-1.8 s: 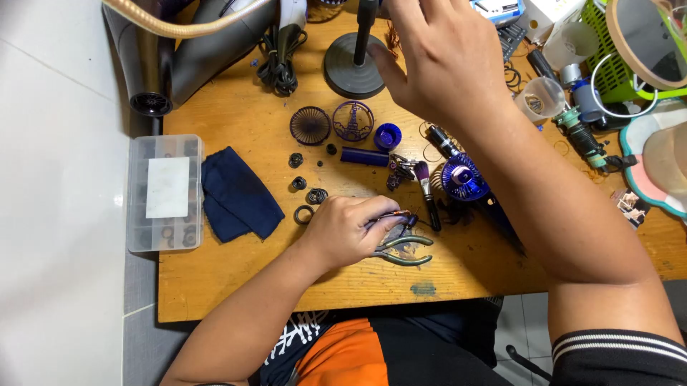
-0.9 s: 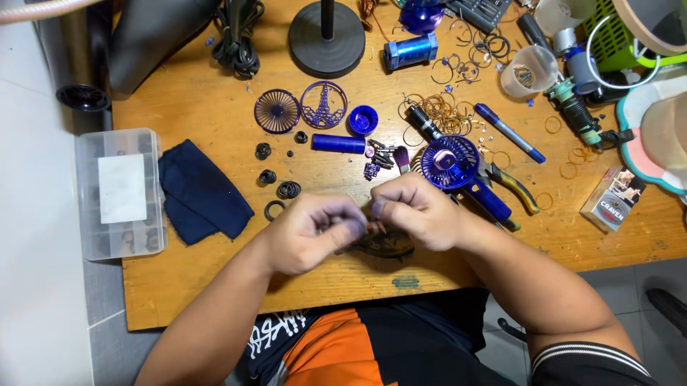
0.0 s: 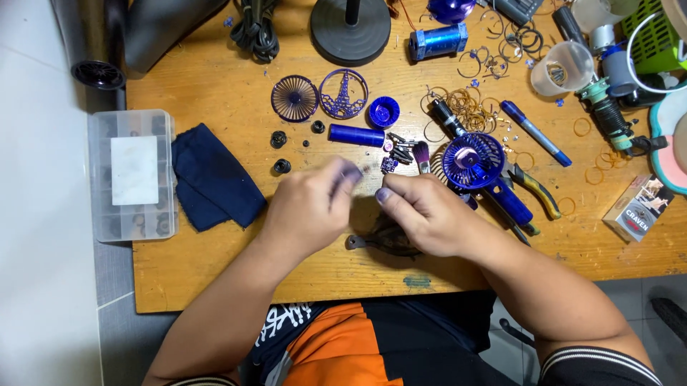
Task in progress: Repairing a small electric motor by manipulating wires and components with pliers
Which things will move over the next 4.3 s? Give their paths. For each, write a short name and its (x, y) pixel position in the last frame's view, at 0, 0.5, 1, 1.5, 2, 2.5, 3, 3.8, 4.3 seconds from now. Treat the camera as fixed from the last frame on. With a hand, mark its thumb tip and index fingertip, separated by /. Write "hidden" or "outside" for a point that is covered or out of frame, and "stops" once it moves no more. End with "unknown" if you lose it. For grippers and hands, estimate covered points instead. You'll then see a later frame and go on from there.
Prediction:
small motor rotor with copper winding: (363, 169) (370, 171) (375, 204) (389, 237) (384, 240) (362, 162) (376, 221) (388, 243) (372, 201)
left hand: (354, 179)/(358, 178) (353, 178)/(370, 189) (353, 194)/(376, 204) (377, 228)/(390, 240) (372, 235)/(377, 245) (350, 167)/(363, 173) (358, 219)/(375, 230) (370, 234)/(393, 243) (357, 211)/(366, 210)
right hand: (381, 193)/(394, 217) (389, 191)/(399, 218) (389, 201)/(406, 223) (397, 201)/(408, 226) (393, 211)/(399, 235) (389, 199)/(391, 221) (392, 198)/(396, 221) (395, 203)/(404, 229) (391, 200)/(398, 222)

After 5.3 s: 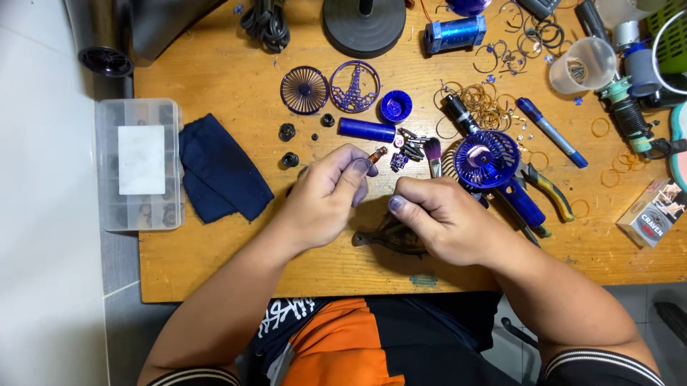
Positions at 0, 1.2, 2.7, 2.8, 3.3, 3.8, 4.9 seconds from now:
small motor rotor with copper winding: (375, 157) (388, 189) (387, 189) (387, 188) (380, 174) hidden (397, 217)
left hand: (358, 159)/(374, 176) (391, 199)/(383, 219) (390, 198)/(379, 209) (389, 197)/(377, 210) (385, 186)/(375, 210) (369, 217)/(382, 221) (390, 224)/(379, 222)
right hand: (396, 197)/(407, 220) (397, 188)/(396, 176) (422, 170)/(422, 171) (424, 167)/(423, 168) (403, 190)/(403, 186) (404, 208)/(395, 207) (403, 191)/(392, 187)

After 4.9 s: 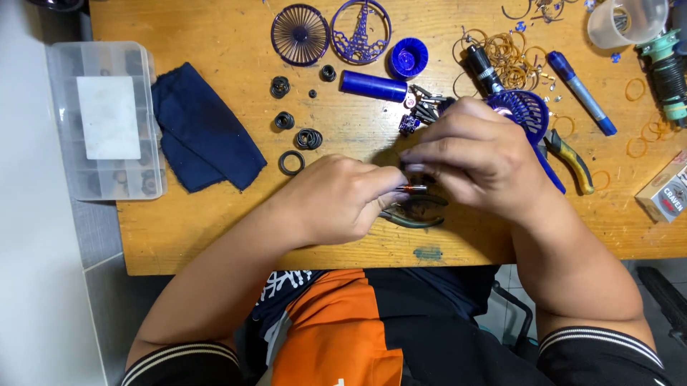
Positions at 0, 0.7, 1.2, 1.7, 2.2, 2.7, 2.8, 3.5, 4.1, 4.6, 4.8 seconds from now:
small motor rotor with copper winding: (406, 189) (402, 177) (394, 170) (396, 153) (396, 148) (402, 156) (399, 159) (398, 162) (398, 143) (391, 130) (407, 168)
left hand: (397, 197)/(385, 194) (392, 178)/(399, 188) (373, 176)/(378, 177) (387, 160)/(389, 161) (384, 152)/(392, 149) (383, 160)/(388, 156) (369, 162)/(380, 161) (394, 174)/(400, 144) (387, 156)/(399, 133) (381, 146)/(391, 127) (390, 183)/(408, 167)
right hand: (417, 161)/(403, 156) (410, 168)/(411, 171) (406, 163)/(409, 157) (408, 154)/(410, 157) (403, 154)/(407, 149) (402, 160)/(420, 145) (401, 164)/(413, 151) (413, 158)/(407, 149) (412, 187)/(398, 120) (432, 162)/(434, 184) (429, 154)/(434, 176)

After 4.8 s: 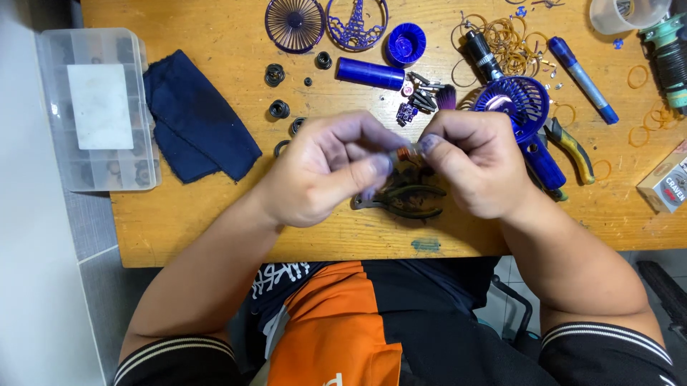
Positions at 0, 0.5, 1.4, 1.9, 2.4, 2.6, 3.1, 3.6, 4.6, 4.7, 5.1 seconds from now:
small motor rotor with copper winding: (404, 153) (383, 149) (400, 149) (403, 164) (395, 160) (383, 139) (381, 115) (387, 121) (389, 118) (402, 145) (400, 141)
left hand: (386, 169)/(405, 153) (383, 157)/(395, 150) (383, 162)/(396, 152) (391, 173)/(403, 170) (380, 167)/(399, 157) (370, 160)/(383, 155) (369, 127)/(383, 112) (372, 134)/(378, 129) (372, 129)/(384, 126) (385, 157)/(396, 154) (381, 154)/(391, 152)
right hand: (427, 141)/(432, 163) (411, 151)/(405, 156) (410, 157)/(404, 163) (411, 151)/(407, 160) (410, 141)/(399, 154) (407, 148)/(398, 158) (404, 143)/(397, 151) (404, 141)/(399, 153) (405, 144)/(396, 154) (405, 146)/(399, 160) (409, 147)/(402, 159)

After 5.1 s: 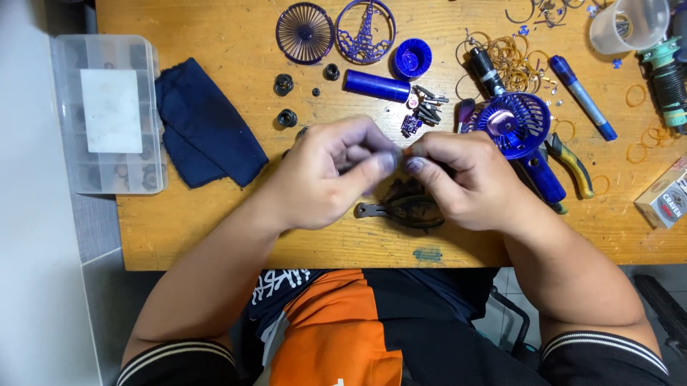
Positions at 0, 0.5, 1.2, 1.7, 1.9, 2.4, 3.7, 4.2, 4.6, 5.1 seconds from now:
small motor rotor with copper winding: (407, 153) (412, 169) (396, 133) (407, 170) (407, 201) (390, 134) (407, 150) (399, 135) (387, 133) (386, 127)
left hand: (388, 166)/(397, 164) (397, 176)/(407, 171) (379, 141)/(394, 133) (392, 175)/(402, 169) (388, 200)/(392, 200) (377, 145)/(386, 141) (390, 161)/(394, 162) (381, 149)/(390, 143) (367, 147)/(374, 143) (363, 138)/(374, 134)

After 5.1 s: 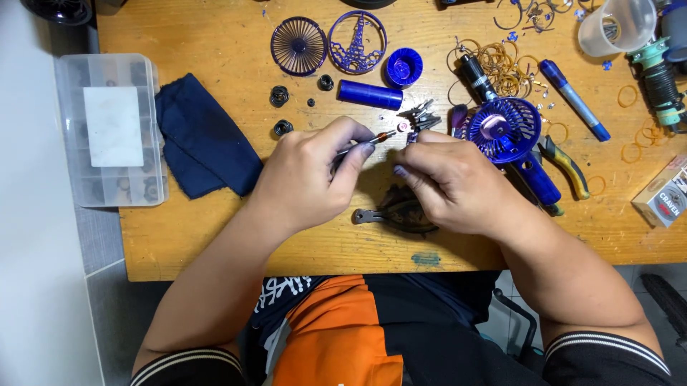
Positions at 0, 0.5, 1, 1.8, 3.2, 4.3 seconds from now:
small motor rotor with copper winding: (381, 137) (382, 148) (372, 131) (385, 175) (397, 183) (400, 183)
left hand: (359, 149)/(370, 144) (361, 156)/(367, 153) (356, 145)/(363, 137) (365, 171)/(367, 181) (379, 175)/(382, 188) (388, 170)/(397, 192)

